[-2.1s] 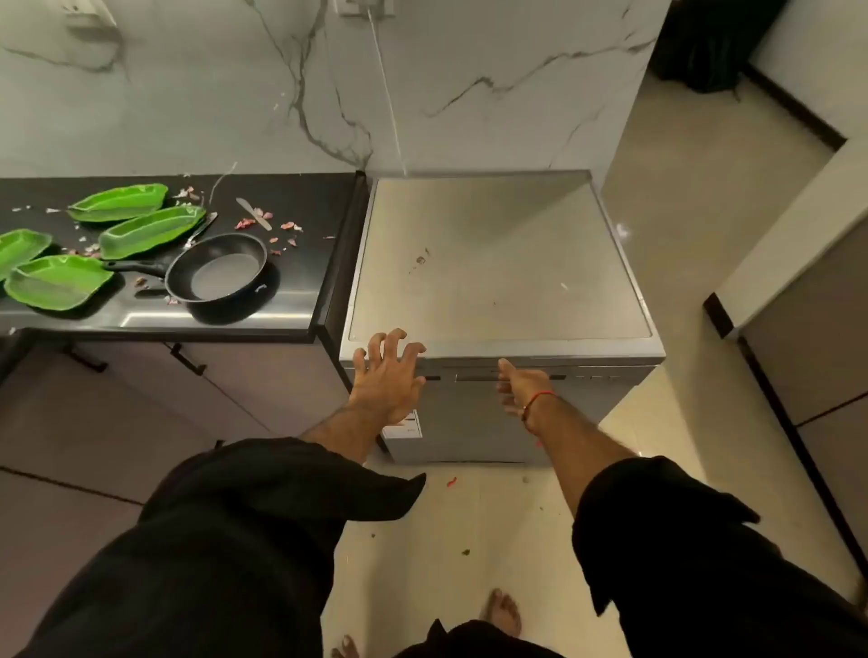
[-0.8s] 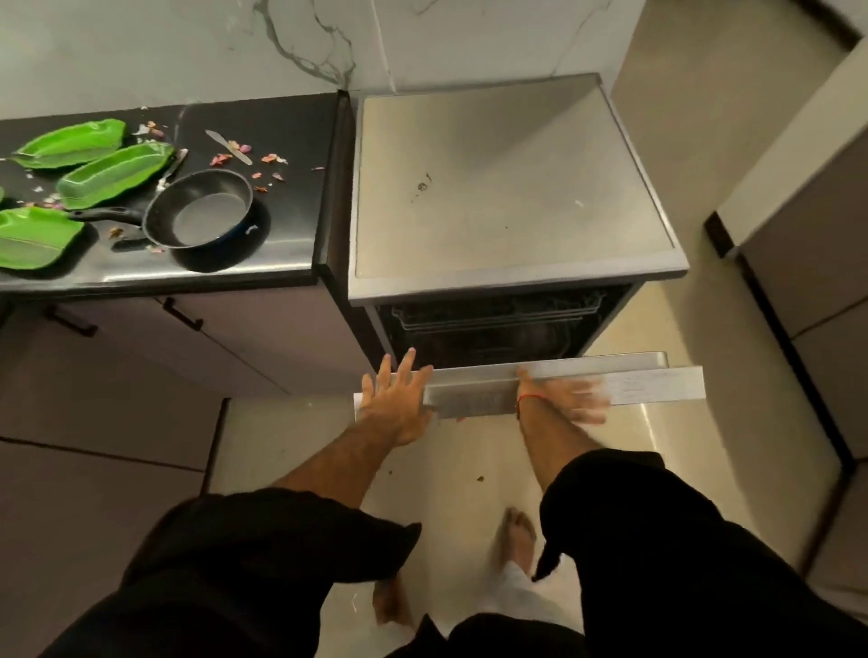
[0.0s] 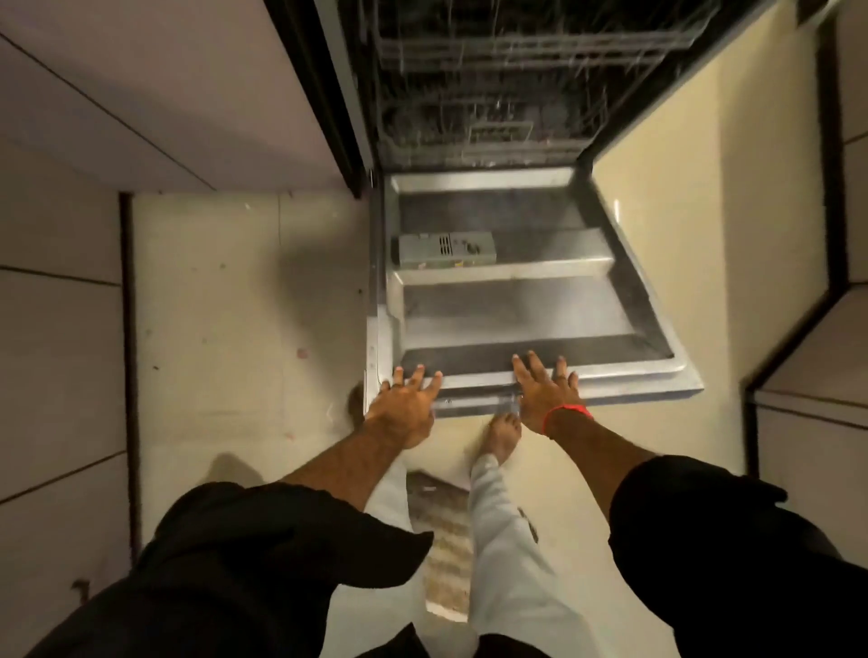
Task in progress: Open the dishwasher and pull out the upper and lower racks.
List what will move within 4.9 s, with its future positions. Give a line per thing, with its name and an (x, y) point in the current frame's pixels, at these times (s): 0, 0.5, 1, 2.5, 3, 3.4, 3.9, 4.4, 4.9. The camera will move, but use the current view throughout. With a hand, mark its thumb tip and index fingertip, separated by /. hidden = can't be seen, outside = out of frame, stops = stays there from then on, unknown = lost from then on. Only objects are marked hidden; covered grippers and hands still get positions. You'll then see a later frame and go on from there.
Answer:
dishwasher door: (522, 282) (495, 304) (488, 302) stops
lower dishwasher rack: (486, 129) (486, 129) (486, 129) (486, 129) (487, 124) (492, 222) (496, 262) (496, 278) (496, 278)
upper dishwasher rack: (529, 27) (529, 27) (529, 27) (529, 27) (529, 27) (529, 27) (529, 27) (529, 27) outside
left hand: (430, 409)/(437, 369) (427, 434)/(433, 399) (431, 420)/(432, 394) (435, 164)/(451, 111) (446, 195)/(442, 176) (441, 321)/(448, 312) (440, 372)/(451, 365) (441, 137)/(451, 83) (458, 94)/(447, 59)
right hand: (525, 401)/(517, 356) (502, 425)/(492, 393) (500, 419)/(485, 388) (529, 139)/(502, 96) (512, 194)/(506, 144) (497, 313)/(491, 315) (503, 371)/(494, 363) (540, 151)/(544, 87) (536, 117)/(544, 50)

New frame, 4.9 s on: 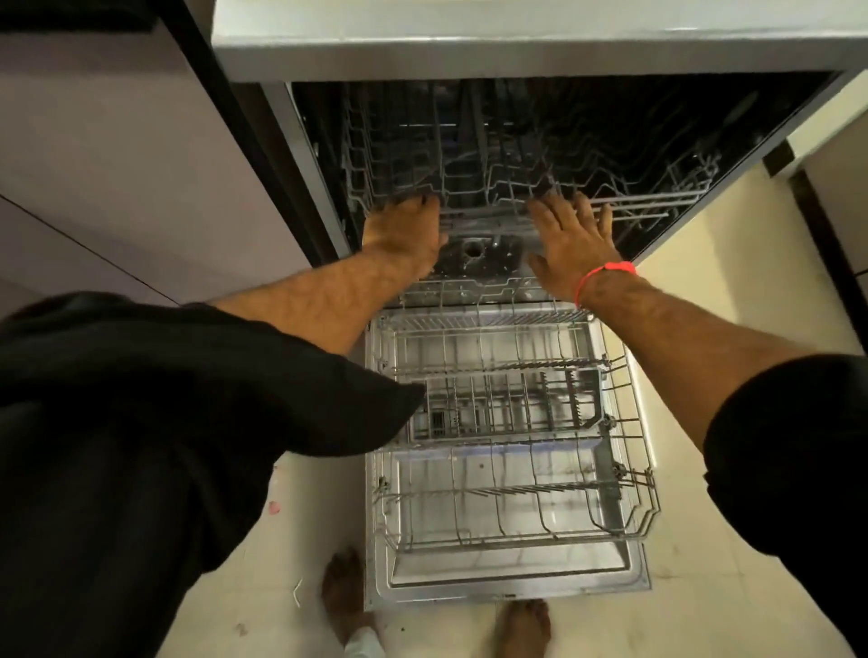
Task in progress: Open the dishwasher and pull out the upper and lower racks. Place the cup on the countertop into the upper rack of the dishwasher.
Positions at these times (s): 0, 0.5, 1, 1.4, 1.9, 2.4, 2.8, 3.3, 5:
upper dishwasher rack: (522, 149) (525, 209) (534, 288) (536, 351) (536, 341) (552, 350) stops
left hand: (443, 238)/(431, 206) (436, 348)/(437, 334) (455, 484)/(452, 471) (437, 601)/(437, 581) (442, 608)/(448, 567) outside/(310, 606) unknown
right hand: (530, 259)/(532, 197) (536, 343)/(525, 331) (573, 475)/(561, 457) (581, 586)/(568, 574) (577, 597)/(559, 565) (509, 605)/(470, 567) outside unknown

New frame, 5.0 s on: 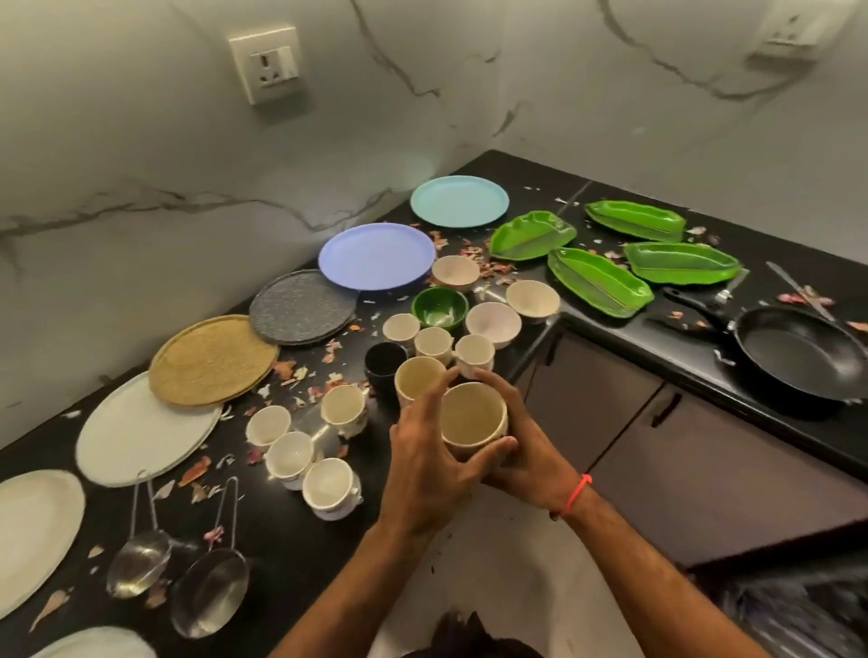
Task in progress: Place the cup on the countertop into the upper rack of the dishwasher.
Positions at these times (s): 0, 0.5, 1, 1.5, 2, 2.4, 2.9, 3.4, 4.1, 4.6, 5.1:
cream mug with dark pattern: (472, 421) (762, 648) outside outside outside outside outside stops
cream mug with pink pattern: (419, 381) (413, 381) (726, 503) outside outside outside outside outside stops
small white teacup: (345, 408) (345, 408) (345, 408) (345, 408) (345, 408) (345, 408) (345, 408) (345, 408) (345, 408) (346, 404) (754, 519)
left hand: (512, 438)/(462, 366) (440, 406)/(423, 358) (774, 546)/(767, 466) outside outside outside outside outside (392, 467)/(363, 437) (367, 416)/(322, 371) (756, 559)/(753, 447)

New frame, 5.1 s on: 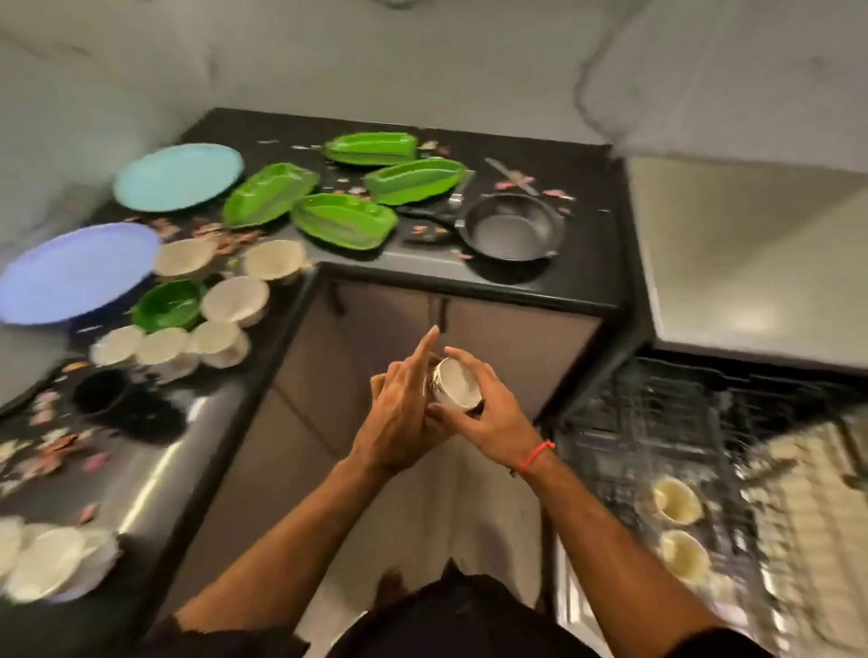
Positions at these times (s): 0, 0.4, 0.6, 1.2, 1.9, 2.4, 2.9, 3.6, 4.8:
small white teacup: (454, 385) (789, 514) (820, 576) (731, 567) (738, 553) hidden hidden hidden (733, 563)
small white teacup: (61, 563) (61, 563) (61, 563) (61, 563) (61, 563) (61, 563) (61, 563) (71, 549) (777, 522)
left hand: (462, 416)/(431, 328) (728, 479)/(710, 432) (772, 505)/(761, 475) (748, 505)/(733, 489) (668, 476)/(664, 457) (386, 428)/(369, 399) (77, 494)/(7, 509) (118, 549)/(44, 541) (755, 499)/(764, 463)
right hand: (430, 408)/(446, 351) (767, 511)/(787, 494) (799, 586)/(828, 566) (725, 581)/(739, 550) (733, 542)/(751, 525) (475, 430)/(472, 395) (291, 435)/(278, 394) (255, 452)/(245, 408) (769, 535)/(795, 515)

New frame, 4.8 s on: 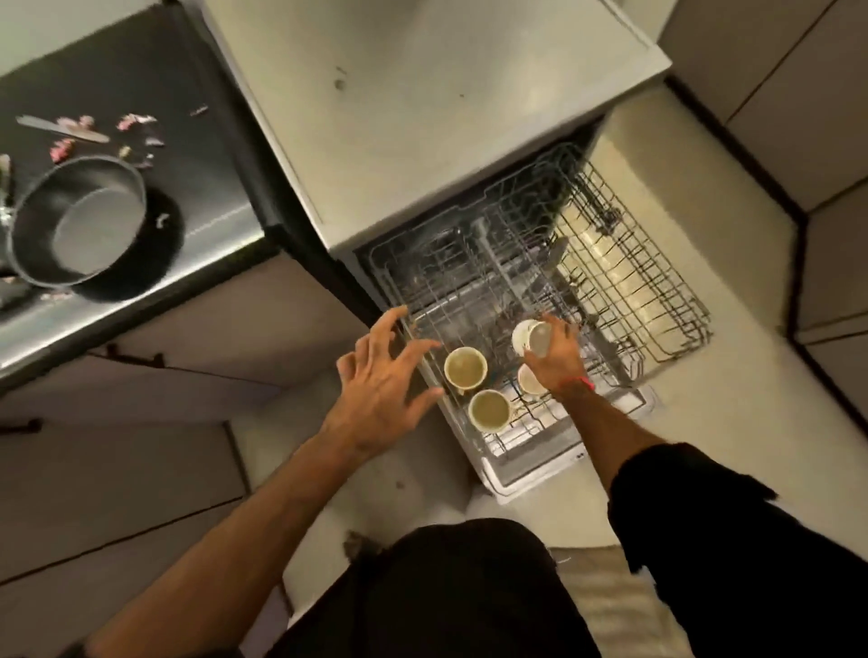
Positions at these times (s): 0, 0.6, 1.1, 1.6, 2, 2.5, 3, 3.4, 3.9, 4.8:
small white teacup: (532, 339) (510, 349) (509, 350) hidden hidden hidden (517, 349) stops
small white teacup: outside outside outside outside outside outside outside (413, 352) (496, 317) (480, 317)
left hand: (443, 392)/(440, 347) (414, 398)/(412, 371) (349, 425)/(345, 400) (76, 584)/(58, 566) outside outside outside (302, 422)/(308, 372) (382, 374)/(383, 355) (226, 414)/(220, 395)
right hand: (527, 358)/(543, 322) (514, 360)/(516, 336) (499, 354)/(509, 324) (190, 473)/(167, 440) outside outside outside (405, 353)/(433, 340) (490, 332)/(513, 306) (404, 301)/(399, 286)

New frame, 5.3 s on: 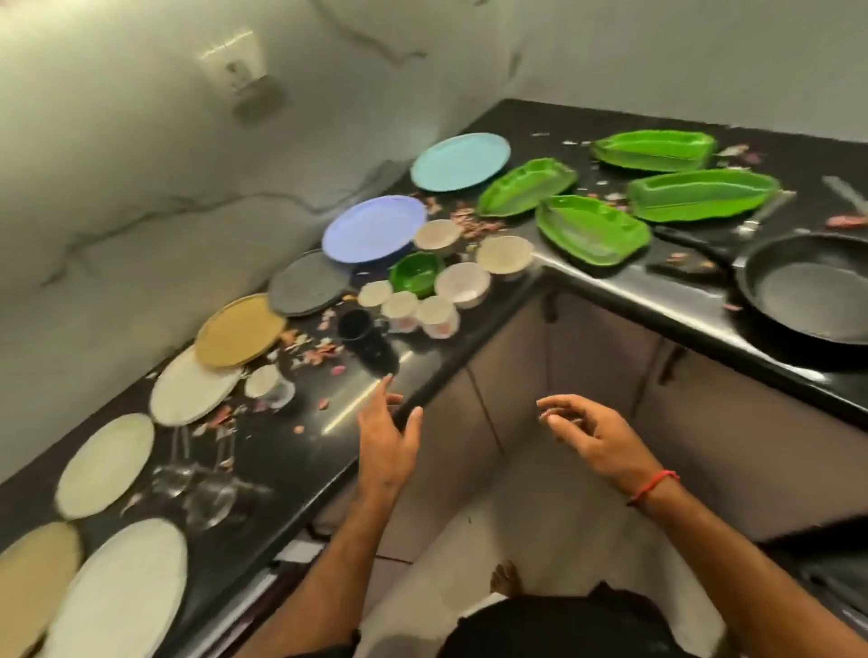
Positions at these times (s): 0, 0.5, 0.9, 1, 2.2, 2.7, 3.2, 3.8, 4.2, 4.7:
small white teacup: (269, 385) (264, 379) (308, 362) (385, 372) outside outside outside outside outside outside
left hand: (420, 413)/(391, 381) (295, 376)/(239, 362) (333, 370)/(284, 334) (404, 387)/(374, 338) outside outside outside outside outside (628, 373)/(633, 372)
right hand: (550, 424)/(539, 410) (426, 386)/(412, 373) (440, 378)/(435, 354) (436, 384)/(444, 343) outside outside outside outside outside (746, 443)/(740, 428)

